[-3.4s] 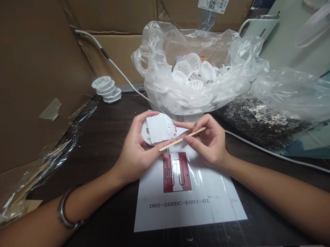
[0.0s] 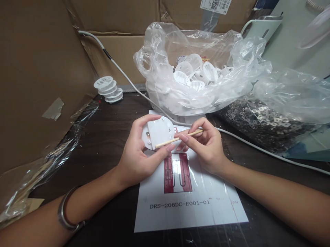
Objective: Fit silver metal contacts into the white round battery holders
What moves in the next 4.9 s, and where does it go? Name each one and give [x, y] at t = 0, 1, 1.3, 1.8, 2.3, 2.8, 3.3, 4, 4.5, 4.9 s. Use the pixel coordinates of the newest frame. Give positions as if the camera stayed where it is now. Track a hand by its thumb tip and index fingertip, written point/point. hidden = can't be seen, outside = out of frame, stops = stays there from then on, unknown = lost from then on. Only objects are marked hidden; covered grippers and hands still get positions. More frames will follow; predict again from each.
white round battery holder: [158, 133] [160, 134] [160, 133] [160, 133] [161, 132] [169, 139] [177, 139] [174, 131] [177, 135] [180, 131]
thin wooden stick: [179, 138] [177, 139] [177, 140] [176, 139] [199, 138] [199, 144] [203, 143] [204, 148] [207, 151] [211, 148]
left hand: [172, 146]/[160, 119] [176, 148]/[164, 119] [172, 146]/[163, 119] [172, 144]/[164, 120] [167, 139]/[162, 120] [158, 124]/[172, 128] [167, 136]/[171, 132] [164, 129]/[168, 132] [167, 130]/[172, 135] [168, 132]/[166, 140]
right hand: [180, 137]/[193, 134] [176, 139]/[181, 138] [174, 143]/[181, 139] [173, 143]/[179, 140] [183, 135]/[197, 132] [179, 143]/[195, 143] [179, 137]/[184, 128] [181, 140]/[179, 123] [188, 142]/[178, 121] [194, 130]/[180, 122]

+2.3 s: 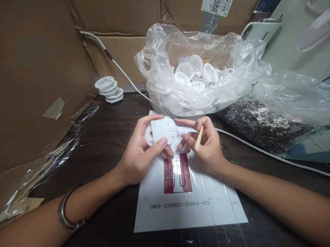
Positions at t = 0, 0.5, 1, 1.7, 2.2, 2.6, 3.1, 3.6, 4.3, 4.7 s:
white round battery holder: [161, 132] [170, 140] [177, 139] [174, 131] [178, 135] [180, 132] [180, 130] [176, 136] [175, 136] [173, 140]
thin wooden stick: [199, 139] [199, 145] [203, 143] [205, 148] [207, 152] [212, 149] [210, 147] [213, 148] [199, 143] [201, 146]
left hand: [168, 140]/[163, 120] [159, 124]/[173, 128] [168, 136]/[172, 132] [165, 129]/[168, 132] [167, 130]/[173, 135] [168, 132]/[167, 140] [172, 138]/[170, 137] [160, 138]/[168, 129] [159, 141]/[168, 125] [163, 143]/[165, 131]
right hand: [183, 136]/[198, 132] [180, 144]/[195, 143] [179, 137]/[184, 128] [181, 141]/[180, 123] [189, 143]/[178, 121] [194, 131]/[180, 123] [192, 125]/[181, 120] [188, 133]/[176, 128] [175, 144]/[175, 128] [175, 145]/[174, 133]

